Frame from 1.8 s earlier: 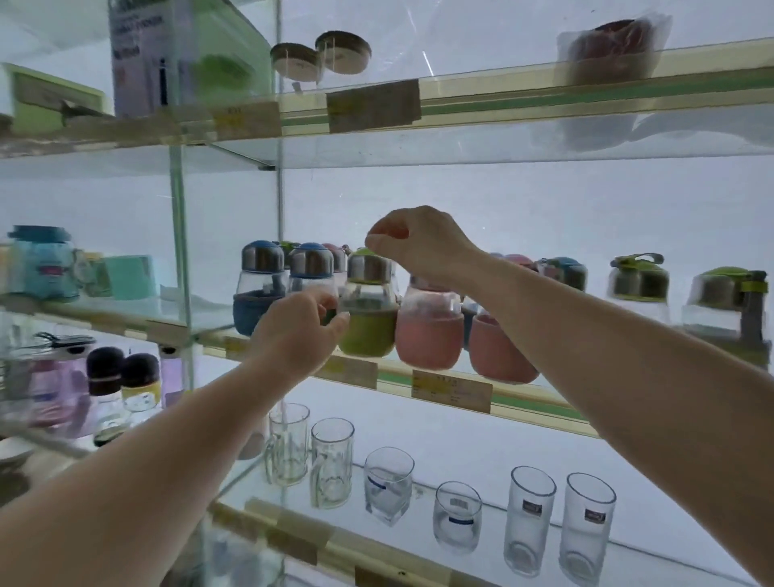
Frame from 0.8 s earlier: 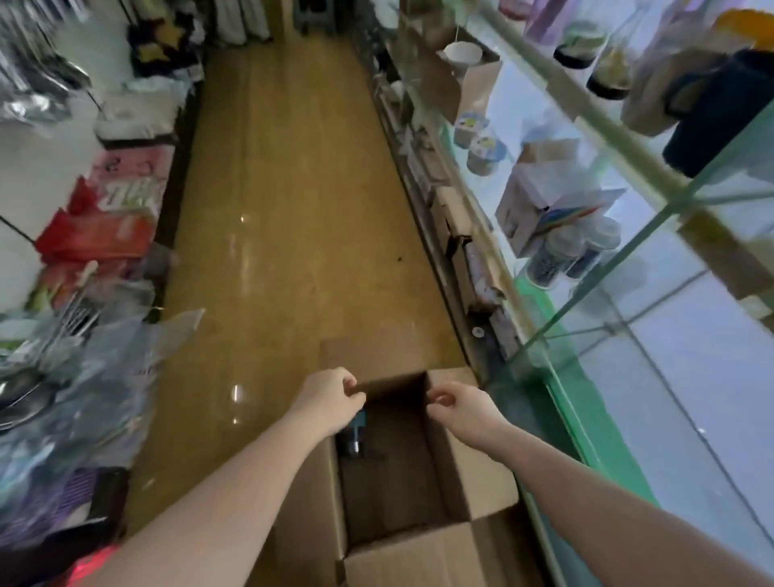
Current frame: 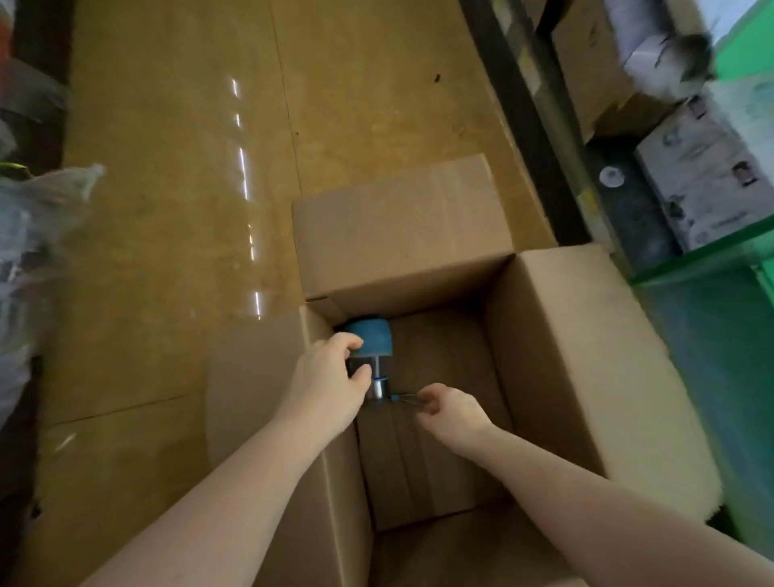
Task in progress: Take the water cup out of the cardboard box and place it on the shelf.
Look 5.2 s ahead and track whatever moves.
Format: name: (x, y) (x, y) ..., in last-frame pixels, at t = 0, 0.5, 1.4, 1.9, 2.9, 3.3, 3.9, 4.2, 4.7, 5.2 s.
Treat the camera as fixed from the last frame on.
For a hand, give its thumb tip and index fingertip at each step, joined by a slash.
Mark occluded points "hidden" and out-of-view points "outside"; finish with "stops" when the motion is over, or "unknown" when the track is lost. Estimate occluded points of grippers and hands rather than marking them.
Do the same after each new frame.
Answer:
glass cup with blue sleeve and steel lid: (373, 356) (377, 355) (428, 347) hidden hidden hidden hidden hidden hidden hidden
left hand: (368, 357)/(363, 330) (373, 356)/(369, 320) (416, 377)/(403, 304) unknown
right hand: (418, 413)/(416, 392) (357, 387)/(382, 373) (436, 345)/(445, 314) unknown

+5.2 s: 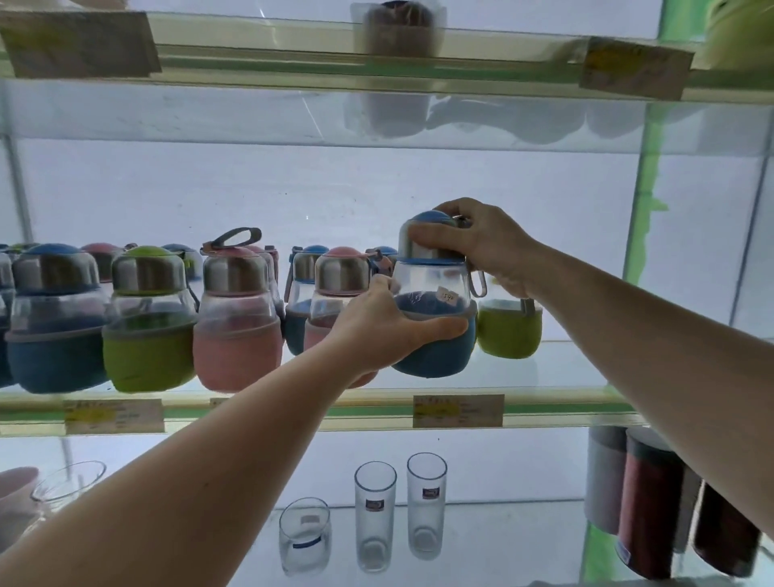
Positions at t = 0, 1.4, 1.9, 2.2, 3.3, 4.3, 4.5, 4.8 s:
glass cup with blue sleeve and steel lid: (434, 297) (415, 318) (410, 314) stops
glass cup with green sleeve and steel lid: (509, 312) (509, 312) (509, 312) (509, 312) (517, 305) (498, 323) stops
left hand: (464, 319)/(410, 290) (432, 330)/(381, 283) (458, 307)/(412, 257) (498, 301)/(459, 263) (516, 293)/(479, 255) (479, 312)/(447, 273) (468, 314)/(440, 272) (461, 317)/(440, 267)
right hand: (406, 225)/(423, 212) (387, 266)/(406, 246) (446, 242)/(465, 223) (515, 241)/(527, 233) (490, 278)/(505, 277) (469, 288)/(487, 281) stops

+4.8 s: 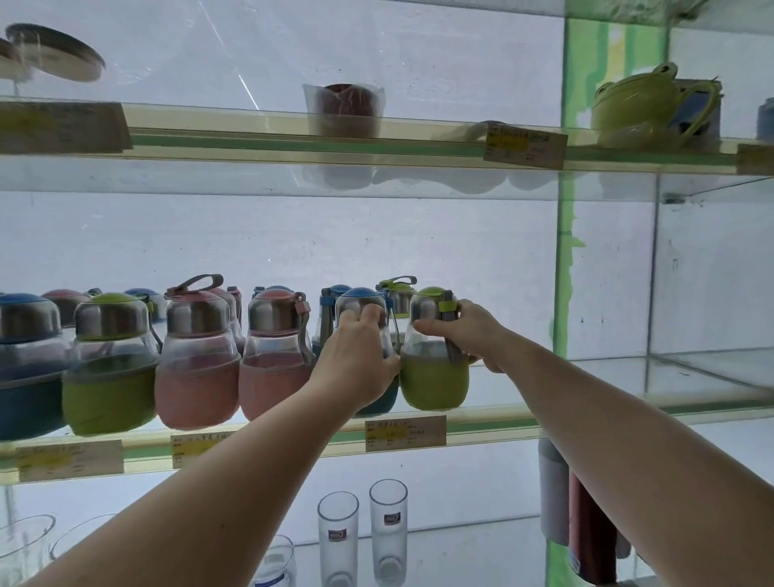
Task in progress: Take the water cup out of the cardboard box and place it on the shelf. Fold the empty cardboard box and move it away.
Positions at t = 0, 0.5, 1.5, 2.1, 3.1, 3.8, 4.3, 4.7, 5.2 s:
left hand: (403, 347)/(385, 303) (393, 343)/(377, 302) (61, 412)/(27, 372) outside unknown
right hand: (409, 320)/(428, 314) (419, 285)/(448, 273) (42, 364)/(52, 355) outside unknown

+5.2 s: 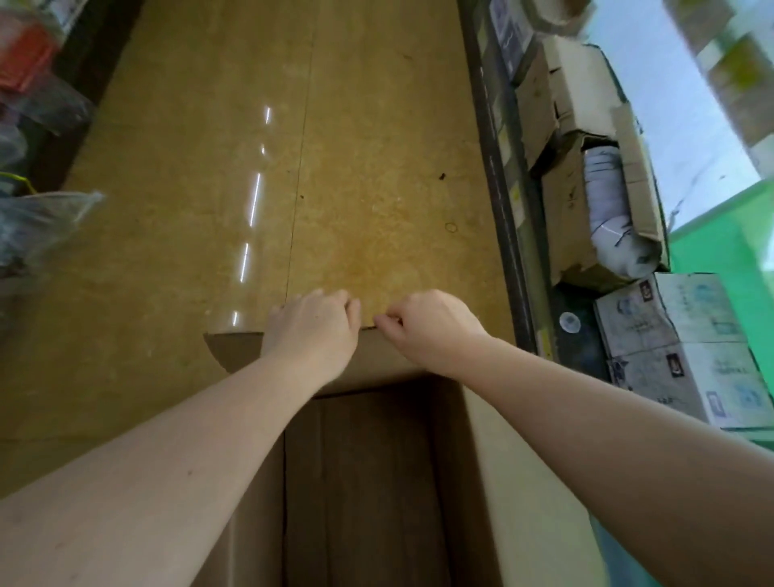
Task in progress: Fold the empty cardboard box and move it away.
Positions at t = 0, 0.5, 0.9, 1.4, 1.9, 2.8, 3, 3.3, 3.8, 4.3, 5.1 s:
brown cardboard box: (369, 472) (370, 519) (370, 525) (366, 539) (366, 539) outside outside (368, 580) (366, 511) (366, 520) (366, 520)
left hand: (356, 291)/(348, 307) (365, 445)/(355, 409) (359, 474)/(350, 422) outside outside outside outside outside outside outside outside
right hand: (375, 307)/(397, 336) (384, 445)/(387, 419) (374, 470)/(368, 425) outside outside outside outside outside outside outside outside/(169, 586)

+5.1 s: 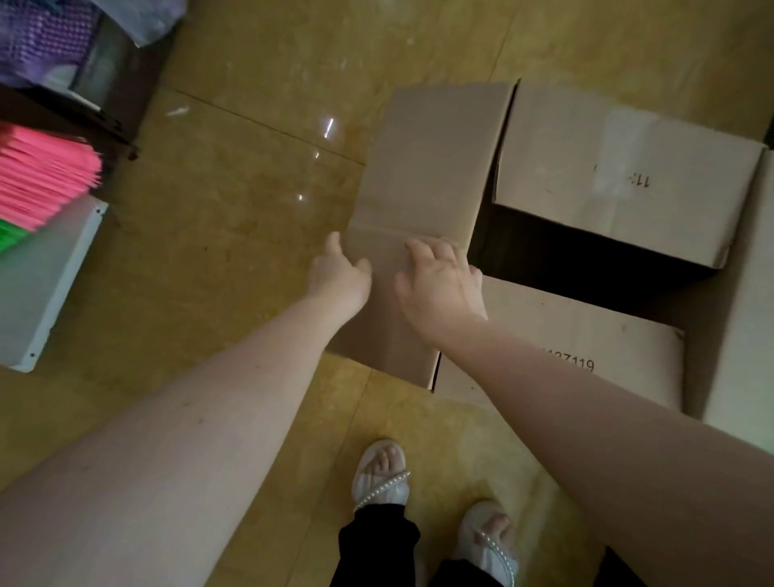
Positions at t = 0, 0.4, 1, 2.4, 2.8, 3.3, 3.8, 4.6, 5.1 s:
brown cardboard box: (580, 266) (593, 262) (676, 278) (670, 282) (671, 285) outside (659, 266) (624, 264) (651, 274)
left hand: (363, 254)/(334, 226) (339, 239)/(327, 237) (617, 312)/(611, 260) outside outside outside (646, 286)/(652, 229) (605, 282)/(593, 202) (603, 283)/(623, 170)
right hand: (403, 267)/(409, 232) (415, 273)/(423, 235) (621, 279)/(633, 221) outside outside outside (668, 288)/(695, 263) (654, 279)/(713, 247) (699, 295)/(748, 244)

